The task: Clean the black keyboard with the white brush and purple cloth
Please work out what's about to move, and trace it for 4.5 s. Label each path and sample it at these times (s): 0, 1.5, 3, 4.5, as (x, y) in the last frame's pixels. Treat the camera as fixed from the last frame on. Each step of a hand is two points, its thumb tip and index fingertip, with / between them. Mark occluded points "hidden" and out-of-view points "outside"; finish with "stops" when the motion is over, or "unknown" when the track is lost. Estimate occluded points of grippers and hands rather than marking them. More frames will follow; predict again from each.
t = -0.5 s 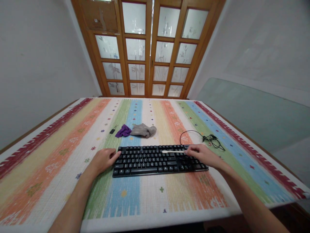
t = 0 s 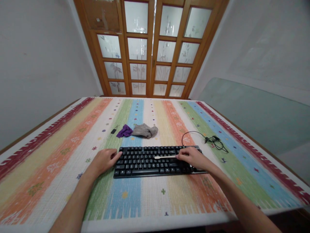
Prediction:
white brush: (169, 157) (210, 156) (140, 160) (155, 163)
right hand: (177, 156)/(181, 162) (219, 154)/(222, 161) (150, 159)/(155, 163) (163, 163)/(171, 171)

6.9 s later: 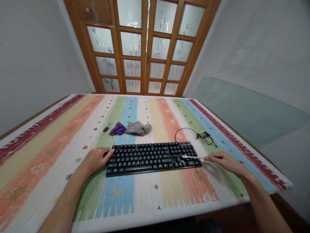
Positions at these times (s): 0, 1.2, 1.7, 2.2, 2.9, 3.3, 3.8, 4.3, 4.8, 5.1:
white brush: (196, 157) hidden (194, 152) (200, 156) (215, 157) (176, 157) (130, 168) (119, 168) (137, 166) (149, 165)

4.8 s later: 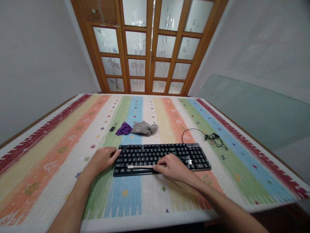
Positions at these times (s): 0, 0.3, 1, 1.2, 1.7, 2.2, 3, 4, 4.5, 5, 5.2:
white brush: (144, 166) (156, 166) (176, 165) (180, 165) (191, 164) (195, 162) (202, 163) (214, 162) (220, 162) (222, 163) (222, 164)
right hand: (153, 166)/(158, 173) (165, 166)/(172, 175) (185, 166)/(194, 174) (190, 165)/(198, 172) (200, 162)/(206, 168) (206, 162)/(209, 168) (215, 162)/(218, 168) (226, 160)/(233, 167) (232, 161)/(240, 168) (236, 162)/(242, 169) (236, 161)/(242, 169)

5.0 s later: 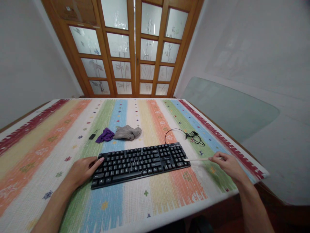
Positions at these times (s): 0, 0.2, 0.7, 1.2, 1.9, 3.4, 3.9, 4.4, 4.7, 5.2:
white brush: (199, 159) (199, 160) (172, 167) (108, 193) (124, 181) (182, 165) (197, 161) (206, 150) (180, 147) (144, 138)
right hand: (209, 157)/(214, 162) (209, 156)/(214, 163) (181, 165)/(185, 169) (119, 191)/(123, 193) (135, 176)/(140, 179) (188, 160)/(194, 163) (203, 157)/(208, 159) (214, 150)/(219, 153) (187, 146)/(190, 149) (152, 137)/(153, 140)

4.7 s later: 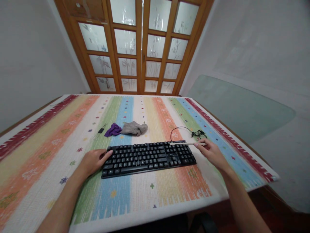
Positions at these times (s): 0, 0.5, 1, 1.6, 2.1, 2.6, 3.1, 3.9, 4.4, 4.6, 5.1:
white brush: (186, 144) (152, 134) (108, 141) (90, 130) (84, 140) (85, 138) (83, 143) stops
left hand: (112, 152)/(104, 161) (112, 152)/(105, 161) (108, 144)/(112, 151) (91, 137)/(91, 140) (83, 143)/(81, 147) (89, 144)/(87, 144) (109, 151)/(109, 154) (108, 154)/(107, 157) (97, 147)/(103, 145) (99, 148)/(107, 143) (99, 146)/(107, 140)
right hand: (194, 143)/(197, 146) (160, 133)/(160, 136) (118, 143)/(114, 141) (138, 146)/(135, 147) (180, 139)/(179, 139) (188, 141)/(188, 141) (184, 144)/(186, 148) (183, 147)/(187, 152) (186, 141)/(184, 138) (186, 142)/(183, 137) (187, 144)/(183, 137)

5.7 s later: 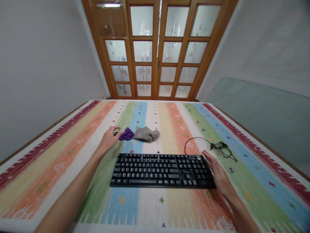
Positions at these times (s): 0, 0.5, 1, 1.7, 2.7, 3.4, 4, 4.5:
purple cloth: (126, 135) (128, 133) (126, 134) (117, 144) (119, 151) (119, 149) (123, 151) (124, 150)
left hand: (121, 132)/(120, 129) (128, 136)/(128, 135) (124, 134)/(124, 134) (117, 145)/(117, 144) (115, 143)/(118, 150) (115, 142)/(117, 152) (118, 145)/(121, 155) (118, 145)/(122, 154)
right hand: (212, 160)/(202, 152) (213, 161)/(201, 156) (202, 156)/(194, 153) (118, 147)/(117, 142) (118, 158)/(119, 156) (120, 153)/(120, 154) (125, 155)/(124, 156) (127, 153)/(125, 154)

